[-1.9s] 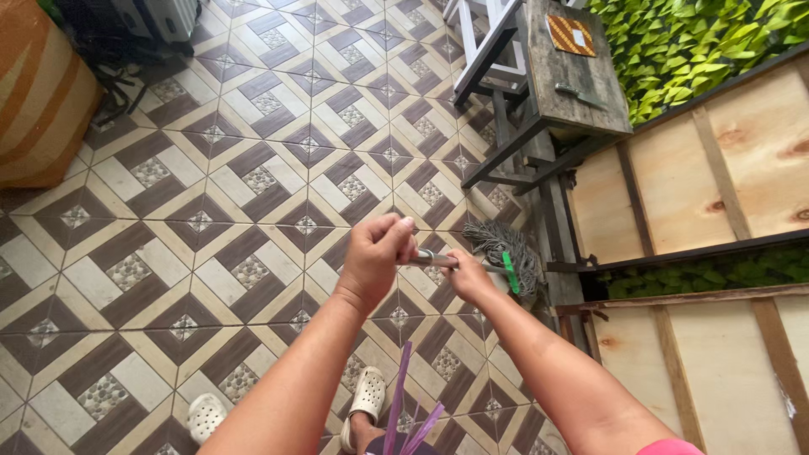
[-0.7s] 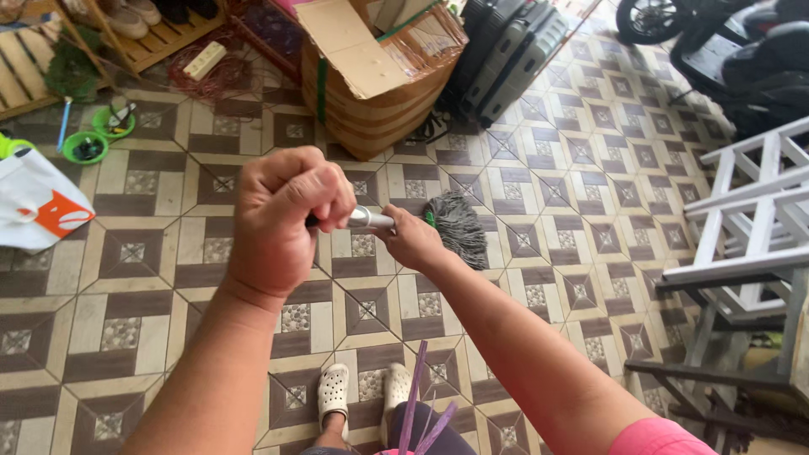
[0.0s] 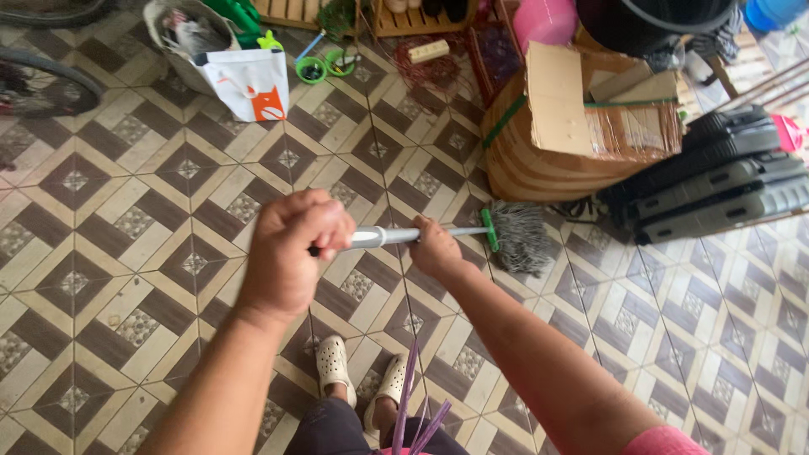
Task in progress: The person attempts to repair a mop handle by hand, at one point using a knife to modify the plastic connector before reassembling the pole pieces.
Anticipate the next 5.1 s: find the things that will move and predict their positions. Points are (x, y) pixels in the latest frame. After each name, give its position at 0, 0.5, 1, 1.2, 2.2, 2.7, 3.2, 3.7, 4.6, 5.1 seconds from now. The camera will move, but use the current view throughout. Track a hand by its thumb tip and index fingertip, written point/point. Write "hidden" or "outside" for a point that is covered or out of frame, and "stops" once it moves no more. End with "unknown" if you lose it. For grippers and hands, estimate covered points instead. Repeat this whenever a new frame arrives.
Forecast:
grey string mop with green connector and metal pole: (411, 235) (370, 208) (549, 226) (568, 226) (45, 352) (233, 271) (375, 257) (248, 371) outside (183, 371)
left hand: (331, 208)/(315, 244) (233, 142)/(227, 189) (529, 211)/(534, 214) (547, 213)/(559, 210) outside outside (272, 292)/(280, 287) outside unknown
right hand: (409, 241)/(414, 230) (369, 222)/(382, 217) (537, 240)/(538, 233) (554, 238)/(554, 233) (109, 336)/(130, 306) (270, 264)/(281, 249) (388, 256)/(386, 240) (283, 334)/(283, 316) outside (232, 314)/(227, 314)

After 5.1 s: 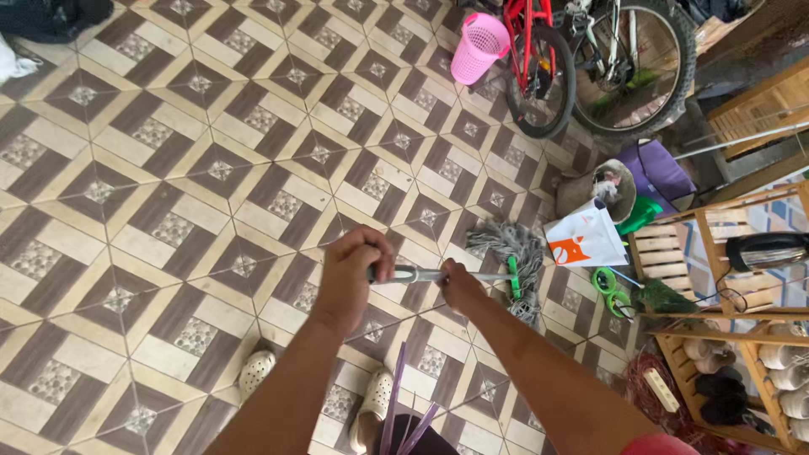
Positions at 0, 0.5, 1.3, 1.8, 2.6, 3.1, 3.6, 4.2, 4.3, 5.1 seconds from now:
grey string mop with green connector and metal pole: (437, 276) (347, 289) outside (317, 327) outside hidden outside outside outside outside
left hand: (376, 252)/(384, 255) (211, 266)/(227, 267) unknown
right hand: (443, 282)/(443, 278) (353, 287)/(362, 273) outside (345, 314)/(351, 304) outside outside outside outside outside outside

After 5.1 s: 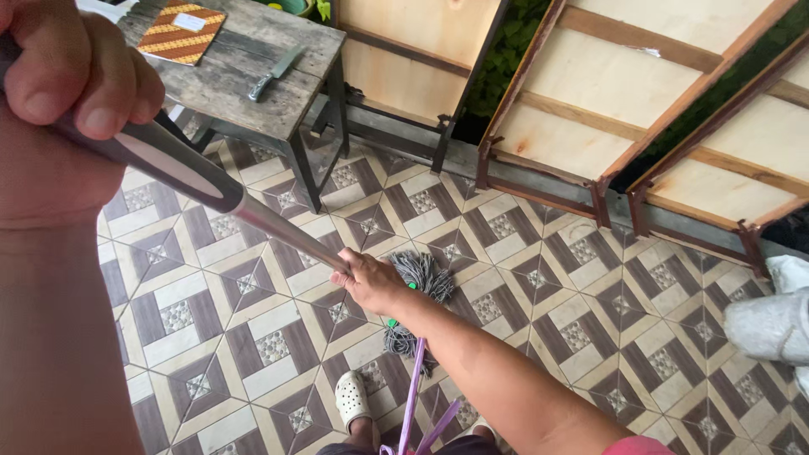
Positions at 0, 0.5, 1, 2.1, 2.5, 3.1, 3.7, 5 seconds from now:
grey string mop with green connector and metal pole: (339, 263) (553, 301) (655, 327) (470, 249) (623, 303) (624, 279) (385, 189) (667, 249)
left hand: (5, 11)/(32, 119) (474, 215)/(487, 211) (650, 285)/(667, 289) (370, 159)/(388, 155) (598, 252)/(607, 254) (629, 217)/(644, 220) (267, 103)/(276, 94) (658, 229)/(680, 227)
right hand: (330, 274)/(342, 257) (529, 316)/(533, 302) (627, 335)/(628, 332) (445, 253)/(453, 250) (594, 310)/(599, 305) (591, 285)/(594, 284) (387, 205)/(399, 201) (647, 268)/(648, 262)

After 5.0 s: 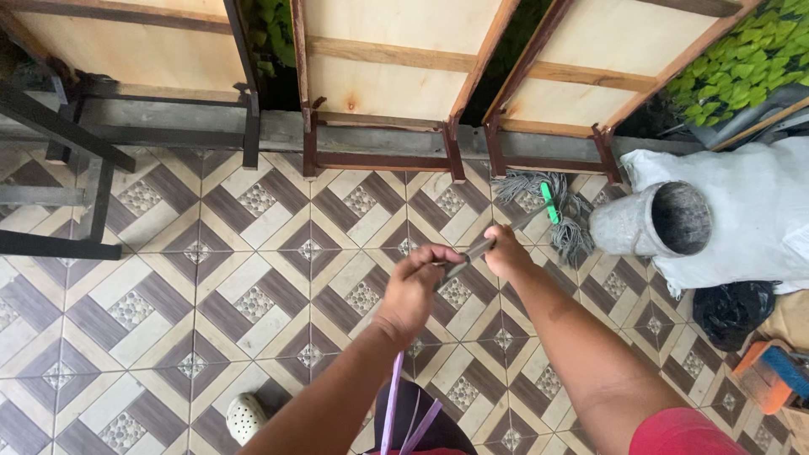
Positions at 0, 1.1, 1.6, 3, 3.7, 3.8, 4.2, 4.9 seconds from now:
grey string mop with green connector and metal pole: (484, 246) outside (338, 343) outside outside outside outside outside
left hand: (437, 271)/(460, 264) outside (200, 387)/(212, 396) outside outside outside unknown
right hand: (487, 247)/(489, 237) (39, 300)/(71, 286) (367, 319)/(379, 309) (171, 396)/(192, 392) (257, 419)/(275, 407) (173, 439)/(198, 421) outside (259, 453)/(277, 441)

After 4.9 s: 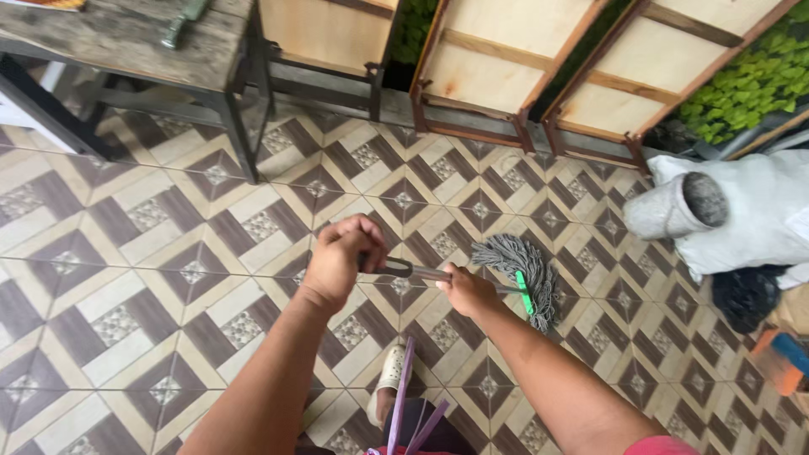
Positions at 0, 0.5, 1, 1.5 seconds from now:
grey string mop with green connector and metal pole: (442, 276) (405, 257) (65, 229) (259, 176)
left hand: (366, 241)/(378, 242) (321, 209)/(337, 212) outside outside
right hand: (440, 282)/(449, 279) (400, 258)/(410, 254) (121, 239)/(154, 223) (259, 193)/(280, 181)

